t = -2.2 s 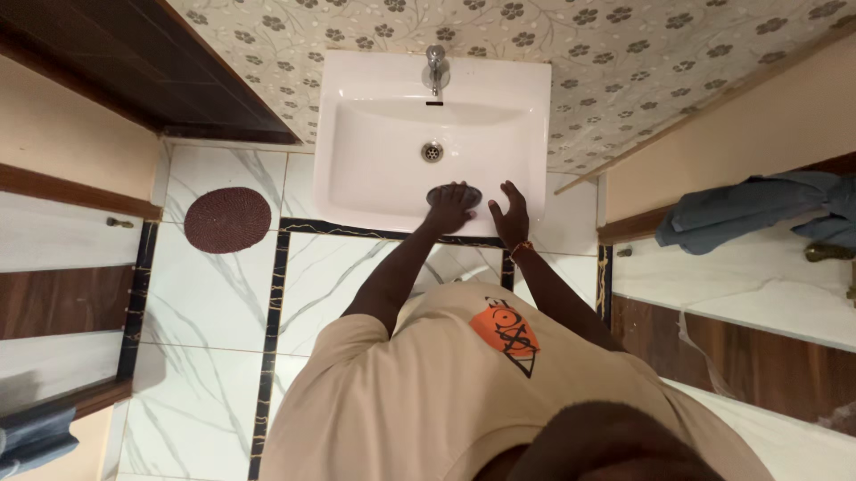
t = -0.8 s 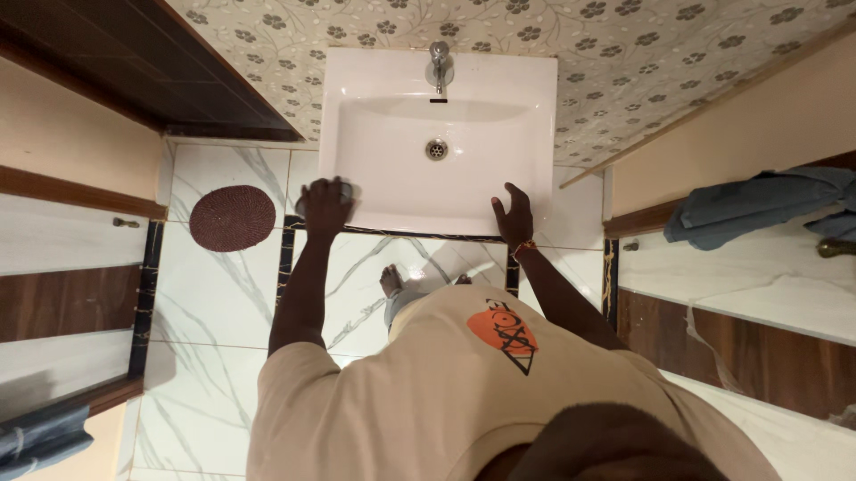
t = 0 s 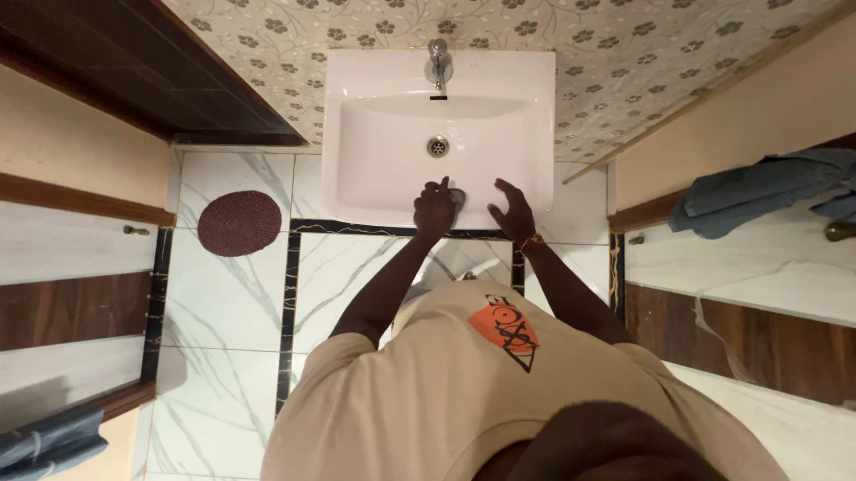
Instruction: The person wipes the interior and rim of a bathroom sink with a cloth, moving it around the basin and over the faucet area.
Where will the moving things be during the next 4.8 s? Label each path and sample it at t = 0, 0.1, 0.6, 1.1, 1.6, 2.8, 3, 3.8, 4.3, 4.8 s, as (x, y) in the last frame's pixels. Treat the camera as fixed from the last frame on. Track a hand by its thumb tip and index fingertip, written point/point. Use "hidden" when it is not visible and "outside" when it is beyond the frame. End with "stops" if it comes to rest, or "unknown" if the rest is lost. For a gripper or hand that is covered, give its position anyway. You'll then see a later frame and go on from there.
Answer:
grey oval scrub pad: (445, 199) (454, 204) (399, 204) (472, 194) (408, 190) (426, 186) (480, 179) (442, 187) (423, 192) (431, 189)
left hand: (452, 203)/(445, 180) (453, 205)/(449, 181) (363, 190)/(346, 164) (366, 198)/(349, 170) (361, 195)/(346, 169) (363, 195)/(346, 169) (363, 196)/(348, 171) (362, 197)/(344, 172) (368, 199)/(348, 169) (369, 197)/(349, 166)
right hand: (489, 208)/(496, 184) (473, 228)/(470, 202) (396, 223)/(402, 208) (457, 190)/(468, 194) (403, 193)/(394, 183) (407, 197)/(406, 184) (453, 193)/(457, 181) (436, 193)/(428, 179) (414, 193)/(414, 187) (411, 188)/(420, 187)

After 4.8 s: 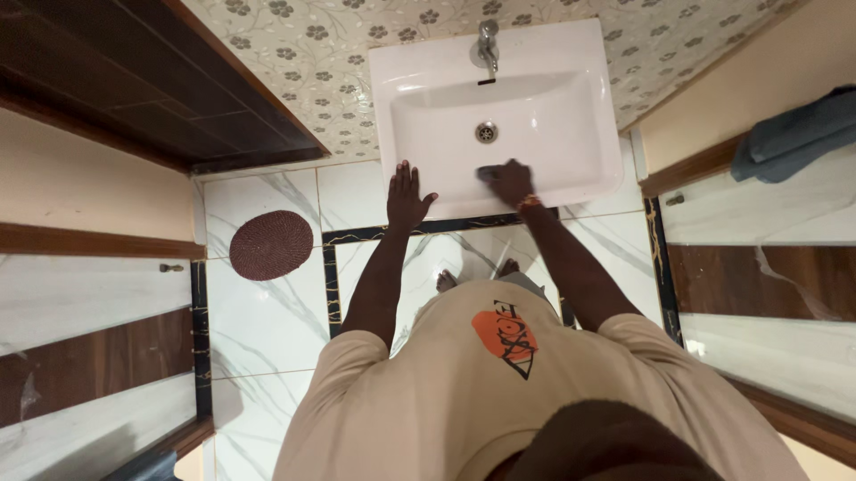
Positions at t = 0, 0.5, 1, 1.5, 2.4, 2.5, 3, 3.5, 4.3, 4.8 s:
grey oval scrub pad: (499, 174) (524, 166) (546, 167) (474, 177) (483, 161) (454, 171) (431, 164) (430, 109) (430, 139) (434, 163)
left hand: (439, 191)/(414, 163) (439, 193)/(414, 166) (439, 192)/(413, 163) (437, 193)/(413, 164) (436, 193)/(415, 166) (436, 193)/(415, 166) (420, 153)/(397, 131) (433, 163)/(402, 135) (426, 156)/(400, 132) (426, 155)/(399, 130)
right hand: (479, 176)/(485, 174) (499, 182)/(506, 163) (520, 176)/(534, 161) (461, 190)/(454, 177) (472, 165)/(479, 161) (449, 177)/(450, 176) (439, 179)/(426, 157) (430, 127)/(427, 94) (437, 159)/(422, 134) (444, 177)/(423, 158)

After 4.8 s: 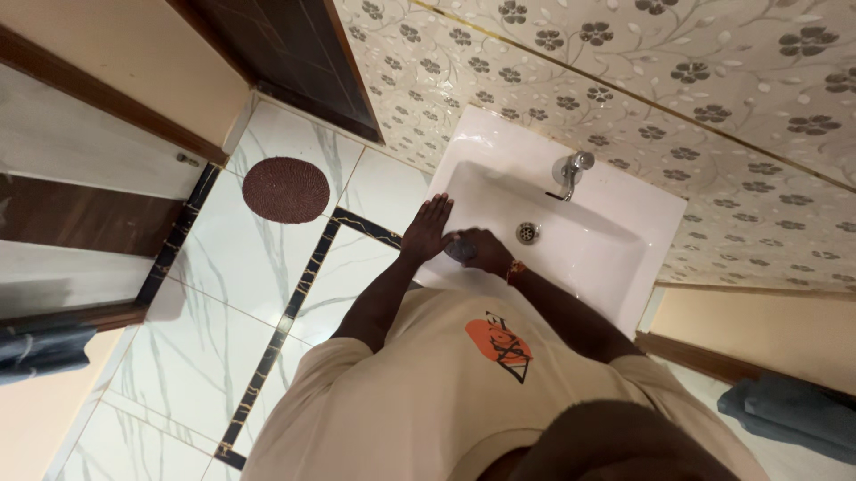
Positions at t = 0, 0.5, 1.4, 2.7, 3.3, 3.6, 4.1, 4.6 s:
grey oval scrub pad: (461, 249) (485, 203) (598, 250) (466, 244) (516, 184) (532, 146) (509, 124) (514, 132)
left hand: (460, 235)/(449, 199) (460, 238)/(449, 202) (461, 241)/(450, 204) (463, 229)/(470, 187) (468, 211)/(472, 174) stops
right hand: (463, 266)/(455, 238) (475, 221)/(488, 187) (582, 257)/(615, 246) (456, 259)/(471, 237) (499, 190)/(528, 181) (524, 159)/(533, 138) (469, 143)/(503, 116) (465, 140)/(512, 120)

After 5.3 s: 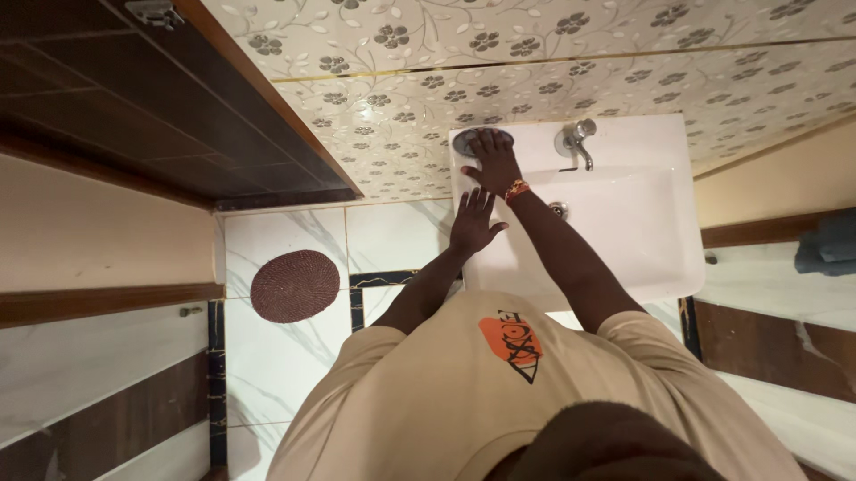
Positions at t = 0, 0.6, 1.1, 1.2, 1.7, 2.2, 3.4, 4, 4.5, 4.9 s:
grey oval scrub pad: (481, 142) (501, 144) (499, 147) (489, 145) (507, 143) (522, 150) (502, 148) (489, 202) (501, 259) (508, 272)
left hand: (508, 224)/(490, 190) (508, 224)/(491, 190) (504, 222)/(490, 185) (504, 217)/(494, 179) (521, 168)/(518, 128) (528, 163)/(531, 133) (509, 165)/(508, 139) (496, 218)/(494, 192) (511, 278)/(500, 249) (517, 287)/(511, 261)
right hand: (460, 171)/(470, 137) (477, 172)/(493, 138) (486, 162)/(497, 136) (492, 155)/(498, 128) (561, 138)/(578, 107) (571, 135)/(571, 120) (576, 136)/(570, 125) stops

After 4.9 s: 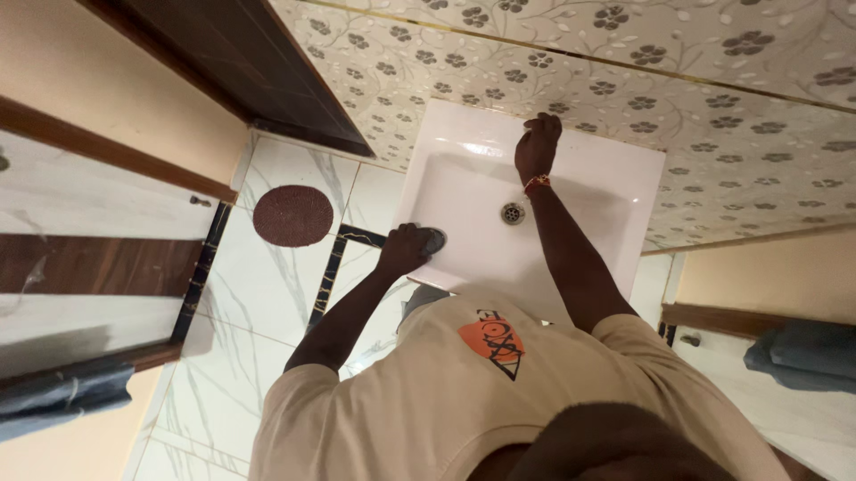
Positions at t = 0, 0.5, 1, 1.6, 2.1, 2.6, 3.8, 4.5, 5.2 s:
grey oval scrub pad: (424, 240) (512, 260) (463, 227) (511, 253) (484, 214) (526, 250) (455, 216) (507, 249) (460, 234)
left hand: (427, 258)/(429, 232) (513, 270)/(525, 260) (461, 241)/(474, 222) (511, 272)/(521, 242) (500, 242)/(495, 207) (523, 260)/(541, 251) (454, 229)/(460, 210) (451, 247)/(449, 215) (448, 246)/(443, 215)
right hand: (529, 132)/(526, 123) (525, 131)/(526, 117) (514, 164)/(529, 121) (513, 163)/(522, 127) (512, 162)/(518, 134) (512, 162)/(518, 134) (508, 164)/(520, 143) (492, 269)/(493, 240) (444, 253)/(446, 226)

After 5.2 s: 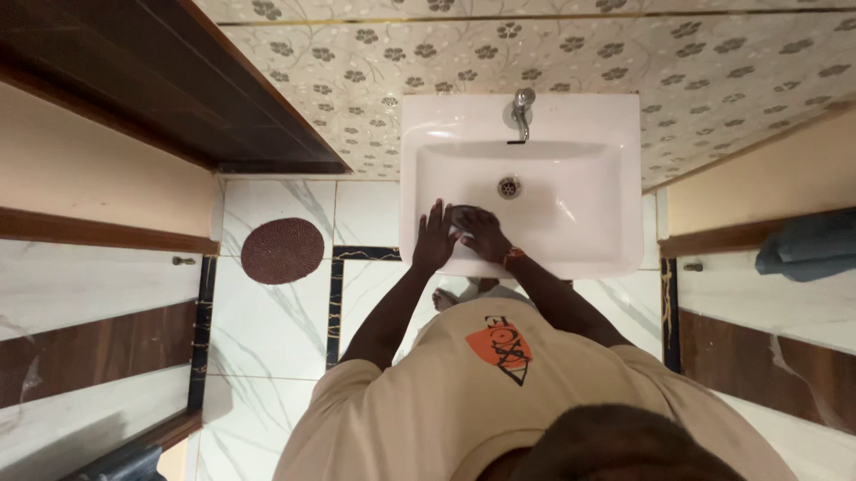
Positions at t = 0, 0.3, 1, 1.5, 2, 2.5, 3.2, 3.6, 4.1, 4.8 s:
grey oval scrub pad: (471, 218) (512, 221) (469, 228) (564, 227) (470, 208) (543, 203) (509, 165) (577, 187) (567, 174) (496, 234)
right hand: (460, 240)/(455, 214) (508, 226)/(492, 216) (469, 238)/(452, 232) (542, 250)/(535, 239) (448, 235)/(448, 204) (509, 236)/(523, 198) (484, 198)/(494, 162) (539, 213)/(567, 179) (535, 188)/(559, 163) (482, 237)/(493, 233)

